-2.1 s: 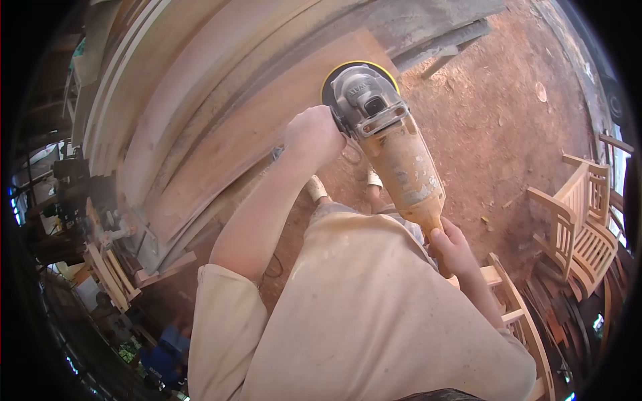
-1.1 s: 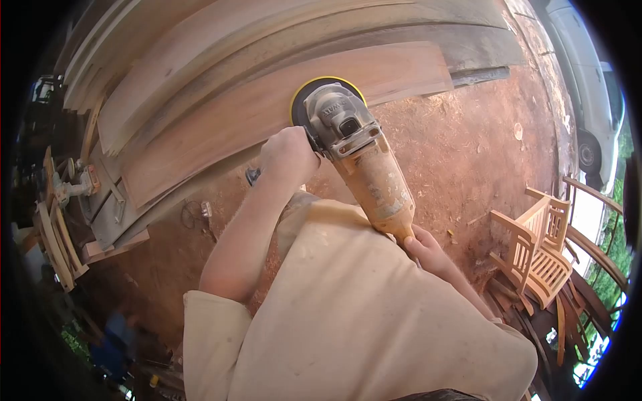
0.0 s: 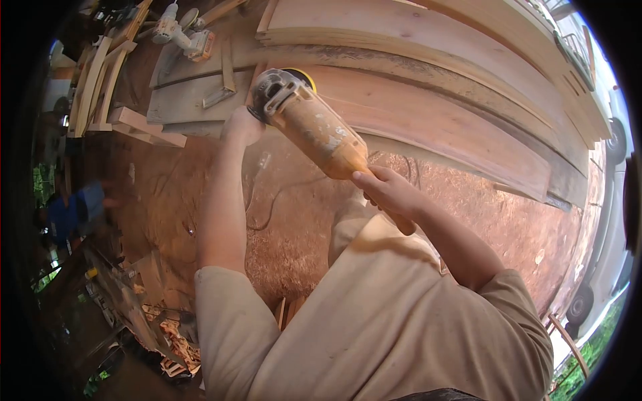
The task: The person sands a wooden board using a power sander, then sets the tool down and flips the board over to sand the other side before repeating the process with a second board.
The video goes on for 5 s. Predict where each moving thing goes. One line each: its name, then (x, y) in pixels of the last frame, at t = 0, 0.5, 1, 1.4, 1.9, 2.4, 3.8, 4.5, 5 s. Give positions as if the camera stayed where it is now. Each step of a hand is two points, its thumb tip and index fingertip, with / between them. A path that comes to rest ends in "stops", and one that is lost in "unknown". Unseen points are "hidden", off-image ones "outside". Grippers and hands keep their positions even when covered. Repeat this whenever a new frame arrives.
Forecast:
yellow power sander: (309, 124) (357, 132) (463, 181) (505, 214) (528, 232) (534, 255) (543, 227) (446, 152) (377, 120)
left hand: (260, 119)/(256, 118) (306, 126)/(301, 121) (427, 160)/(414, 158) (484, 188)/(474, 183) (518, 205)/(511, 202) (532, 229)/(526, 221) (535, 198)/(531, 193) (394, 138)/(380, 136) (316, 110)/(307, 109)
right hand: (356, 170)/(360, 183) (409, 188)/(405, 195) (490, 240)/(480, 238) (511, 271)/(501, 264) (523, 284)/(513, 280) (519, 301)/(512, 299) (536, 271)/(526, 270) (489, 208)/(478, 212) (444, 172)/(433, 177)

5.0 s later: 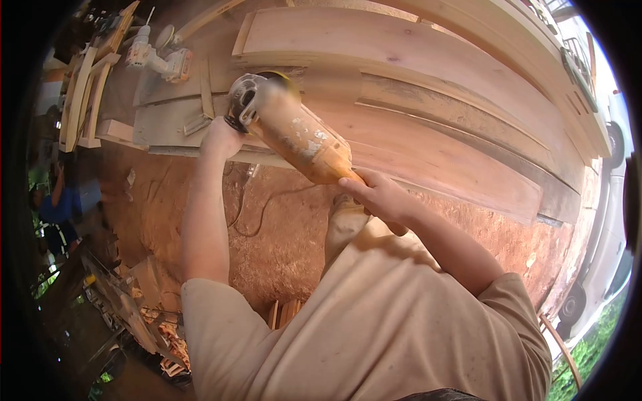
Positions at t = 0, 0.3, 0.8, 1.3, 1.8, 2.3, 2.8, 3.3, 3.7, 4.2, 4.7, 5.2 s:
yellow power sander: (288, 130) (285, 129) (358, 145) (418, 173) (430, 175) (438, 174) (493, 202) (435, 163) (331, 130) (231, 108) (224, 114) (272, 113)
left hand: (243, 125)/(238, 125) (240, 127)/(233, 126) (302, 136)/(292, 137) (374, 152)/(364, 151) (392, 145)/(381, 143) (408, 141)/(397, 135) (480, 161)/(475, 154) (402, 119)/(400, 117) (285, 110)/(283, 109) (201, 108)/(198, 108) (195, 115)/(192, 115) (237, 114)/(237, 114)
right hand: (342, 179)/(345, 182) (339, 174)/(343, 176) (417, 205)/(411, 210) (457, 239)/(449, 237) (446, 245)/(438, 243) (442, 244)/(433, 242) (483, 261)/(471, 259) (439, 233)/(426, 233) (366, 200)/(359, 201) (262, 152)/(267, 155) (245, 146)/(255, 147) (316, 171)/(316, 167)

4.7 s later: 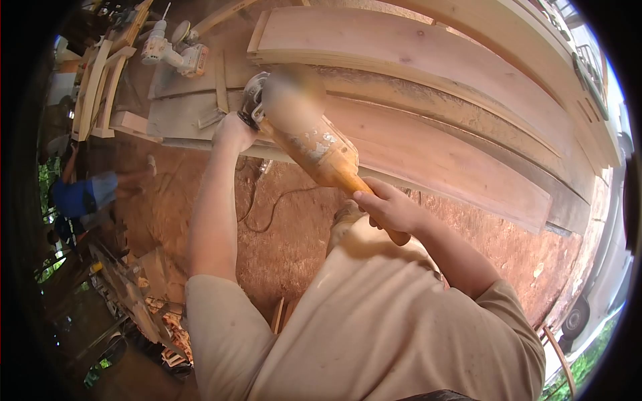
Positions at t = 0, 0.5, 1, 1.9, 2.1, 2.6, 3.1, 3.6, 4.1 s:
yellow power sander: (303, 132) (378, 148) (445, 188) (521, 236) (526, 237) (545, 250) (542, 265) (505, 241) (431, 190)
left hand: (253, 123)/(246, 121) (326, 138)/(322, 135) (403, 161)/(388, 155) (512, 203)/(503, 196) (519, 205)/(512, 198) (545, 218)/(538, 207) (545, 233)/(543, 224) (500, 207)/(491, 197) (383, 162)/(371, 156)
right hand: (356, 192)/(354, 186) (432, 229)/(421, 216) (478, 264)/(466, 252) (511, 298)/(502, 289) (514, 298)/(506, 291) (526, 301)/(518, 297) (518, 310)/(509, 305) (491, 300)/(482, 295) (459, 264)/(447, 257)

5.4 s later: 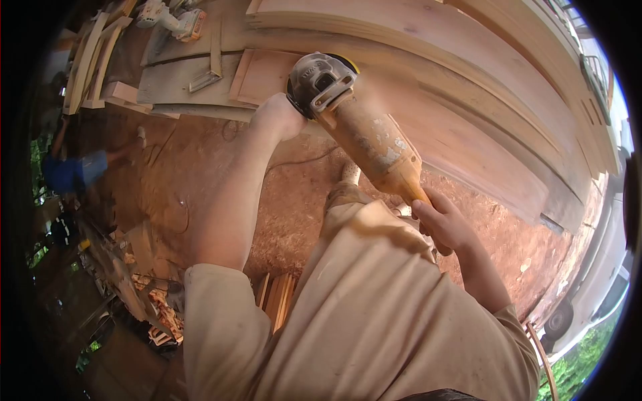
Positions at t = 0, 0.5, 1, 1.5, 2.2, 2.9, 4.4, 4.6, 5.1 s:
yellow power sander: (357, 124) (437, 183) (498, 230) (521, 249) (522, 261) (442, 213) (413, 201) (434, 218) (466, 244)
left hand: (297, 116)/(293, 109) (398, 158)/(384, 151) (485, 201)/(473, 194) (516, 217)/(511, 208) (528, 225)/(527, 221) (403, 181)/(396, 176) (366, 180)/(356, 175) (394, 193)/(385, 187) (442, 218)/(435, 212)
right hand: (413, 200)/(406, 195) (465, 259)/(456, 248) (492, 291)/(484, 280) (500, 302)/(494, 295) (494, 305)/(483, 297) (450, 281)/(441, 274) (442, 267)/(433, 258) (454, 278)/(445, 268) (470, 300)/(459, 289)

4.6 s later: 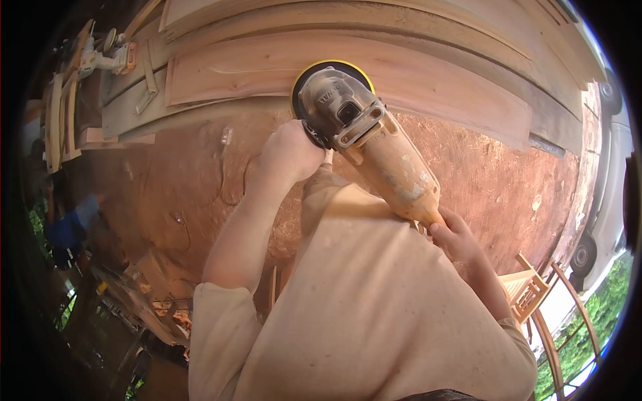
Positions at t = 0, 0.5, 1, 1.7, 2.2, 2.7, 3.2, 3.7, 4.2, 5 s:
yellow power sander: (381, 155) (436, 180) (464, 190) (509, 205) (498, 203) (433, 171) (323, 128) (211, 117) (275, 132) (442, 188)
left hand: (320, 139)/(312, 137) (390, 153)/(382, 149) (436, 159)/(424, 155) (502, 164)/(493, 155) (492, 162)/(483, 153) (388, 131)/(378, 129) (266, 116)/(260, 115) (179, 127)/(179, 121) (231, 132)/(225, 129) (413, 150)/(402, 145)
right hand: (430, 223)/(421, 214) (462, 247)/(449, 237) (475, 256)/(460, 247) (492, 263)/(479, 259) (480, 260)/(467, 253) (444, 247)/(433, 235) (380, 204)/(373, 198) (248, 160)/(267, 165) (341, 195)/(347, 191) (442, 259)/(432, 247)

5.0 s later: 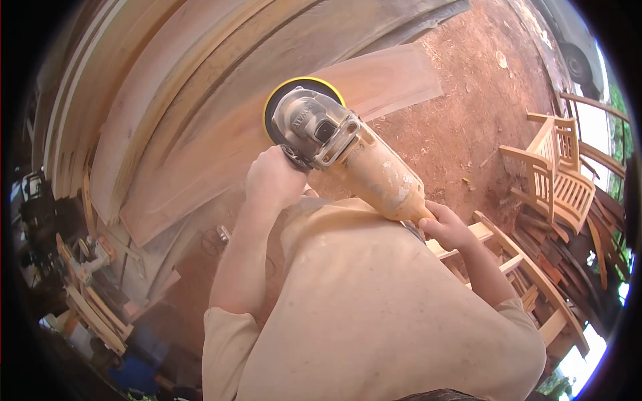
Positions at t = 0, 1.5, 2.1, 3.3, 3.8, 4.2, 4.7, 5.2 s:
yellow power sander: (361, 163) (292, 202) (226, 183) (331, 113) (426, 65) (464, 49) (444, 57) (334, 114)
left hand: (303, 163)/(295, 165) (285, 266)/(274, 273) (208, 228)/(205, 226) (281, 151)/(273, 153) (373, 56)/(365, 58) (420, 19)/(412, 19) (401, 27)/(387, 27) (283, 133)/(272, 136)
right hand: (418, 221)/(408, 211) (386, 184)/(357, 166) (290, 172)/(312, 159) (406, 115)/(392, 113) (478, 106)/(460, 106) (495, 100)/(484, 109) (474, 108)/(465, 122) (405, 151)/(396, 156)

